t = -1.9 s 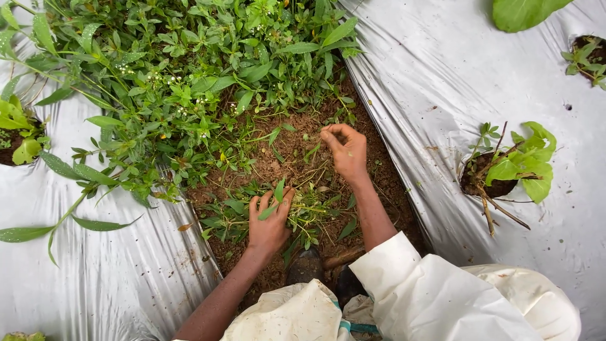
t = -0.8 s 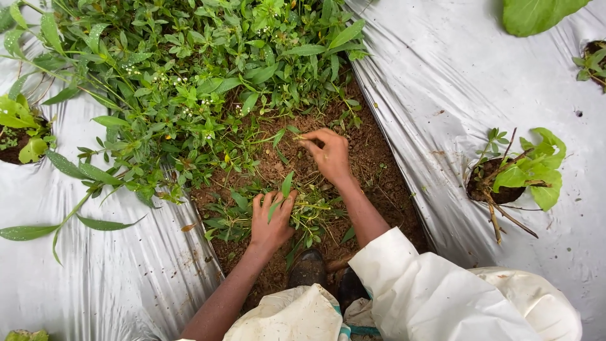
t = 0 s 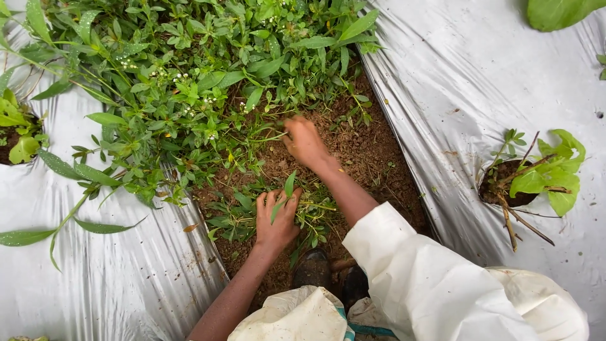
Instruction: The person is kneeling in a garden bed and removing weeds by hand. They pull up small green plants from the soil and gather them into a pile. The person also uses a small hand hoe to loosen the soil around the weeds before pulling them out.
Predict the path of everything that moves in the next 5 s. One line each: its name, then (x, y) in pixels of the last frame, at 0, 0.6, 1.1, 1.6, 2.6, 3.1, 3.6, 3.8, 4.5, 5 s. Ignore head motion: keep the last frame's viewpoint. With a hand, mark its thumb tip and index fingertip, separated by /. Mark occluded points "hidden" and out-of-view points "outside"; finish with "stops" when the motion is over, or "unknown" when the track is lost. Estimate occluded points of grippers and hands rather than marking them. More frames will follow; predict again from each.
right hand: (285, 139)/(281, 131) (316, 112)/(314, 113) (294, 192)/(283, 175) (293, 141)/(297, 144) (312, 169)/(316, 166) (346, 133)/(350, 132) (334, 130)/(334, 116) (339, 127)/(337, 122) (340, 126)/(339, 120) (332, 113)/(331, 110)

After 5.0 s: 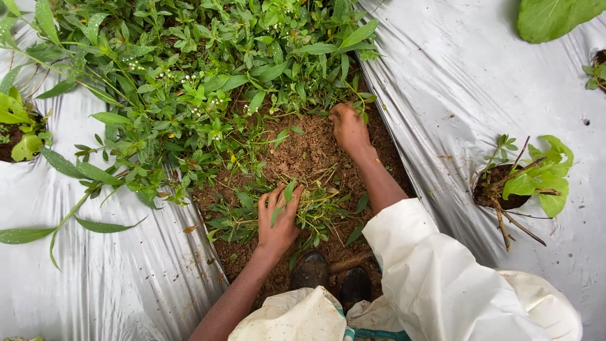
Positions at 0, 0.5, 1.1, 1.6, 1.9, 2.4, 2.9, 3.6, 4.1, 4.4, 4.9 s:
small green weed sprig: (341, 112) (351, 123) hidden hidden hidden hidden hidden hidden hidden hidden hidden
left hand: (291, 221)/(301, 188) (289, 223)/(301, 187) (289, 223)/(301, 184) (287, 223)/(301, 185) (288, 220)/(301, 184) (288, 223)/(301, 183) (288, 219)/(297, 179) (296, 223)/(299, 185) (297, 227)/(298, 187) (304, 228)/(297, 187) (300, 223)/(298, 185)
right hand: (330, 118)/(330, 115) (349, 127)/(348, 124) (343, 122)/(346, 134) (358, 125)/(349, 136) (350, 117)/(360, 118) (356, 115)/(362, 107) (312, 176)/(310, 178) (343, 112)/(343, 96) (349, 92)/(345, 85) (341, 100)/(339, 98) (335, 108)/(339, 113)

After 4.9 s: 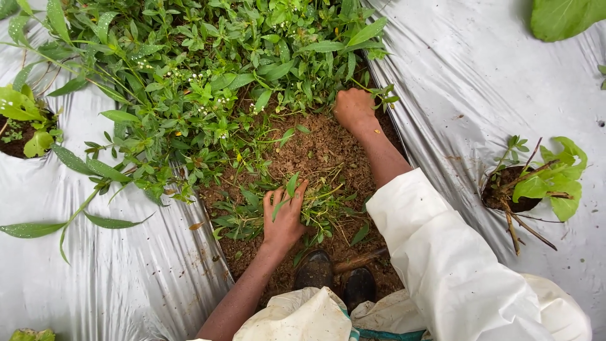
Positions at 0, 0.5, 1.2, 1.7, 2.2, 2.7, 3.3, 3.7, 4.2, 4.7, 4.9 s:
long-stemmed leafy weed: hidden hidden hidden hidden hidden (238, 119) (241, 120) (253, 86) (241, 91) (321, 95) (366, 94)
small green weed sprig: hidden (344, 96) (338, 108) (334, 108) (309, 183) hidden hidden hidden hidden hidden hidden
left hand: (305, 221)/(304, 183) (297, 216)/(306, 179) (304, 223)/(304, 185) (296, 216)/(305, 179) (292, 220)/(303, 177) (296, 222)/(304, 182) (301, 221)/(303, 180) (308, 227)/(302, 178) (299, 218)/(303, 178) (314, 228)/(304, 183) (310, 231)/(306, 183)
right hand: (342, 107)/(346, 111) (336, 96)/(334, 106) (334, 101)/(329, 118) (336, 105)/(331, 127) (302, 193)/(309, 195) (286, 137)/(268, 137) (262, 141)/(277, 142) (286, 66)/(281, 84) (276, 77)/(274, 94) (372, 85)/(359, 103) (430, 87)/(411, 107)

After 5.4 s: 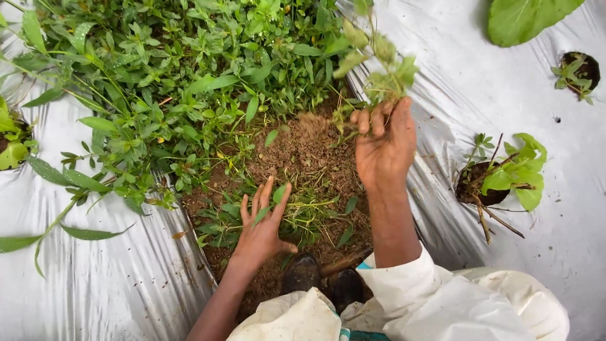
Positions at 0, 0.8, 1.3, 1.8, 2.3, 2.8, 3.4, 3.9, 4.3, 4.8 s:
long-stemmed leafy weed: (382, 74) (309, 118) (315, 108) (307, 141) (296, 156) (290, 155) (287, 163) (263, 182) (270, 196) hidden
left hand: (295, 253)/(290, 184) (292, 167)/(297, 171) (300, 171)/(306, 176) (290, 174)/(296, 185) (282, 166)/(290, 172) (286, 164)/(295, 170) (299, 180)/(293, 165) (248, 200)/(242, 191) (297, 202)/(280, 165) (295, 229)/(291, 178)
right hand: (407, 105)/(388, 107) (308, 146)/(303, 136) (311, 140)/(314, 137) (313, 144)/(293, 126) (309, 149)/(296, 129) (299, 152)/(289, 139) (286, 156)/(275, 150) (336, 123)/(324, 122) (296, 152)/(294, 152) (265, 165)/(269, 137)

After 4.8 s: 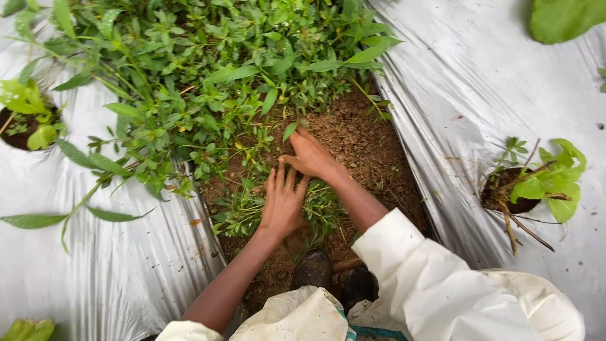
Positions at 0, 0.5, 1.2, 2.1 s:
left hand: (309, 223)/(308, 172) (297, 220)/(303, 190) (287, 228)/(293, 200) (310, 231)/(294, 182)
right hand: (282, 158)/(288, 130) (263, 158)/(264, 137) (261, 157)/(251, 137) (260, 137)/(267, 131)

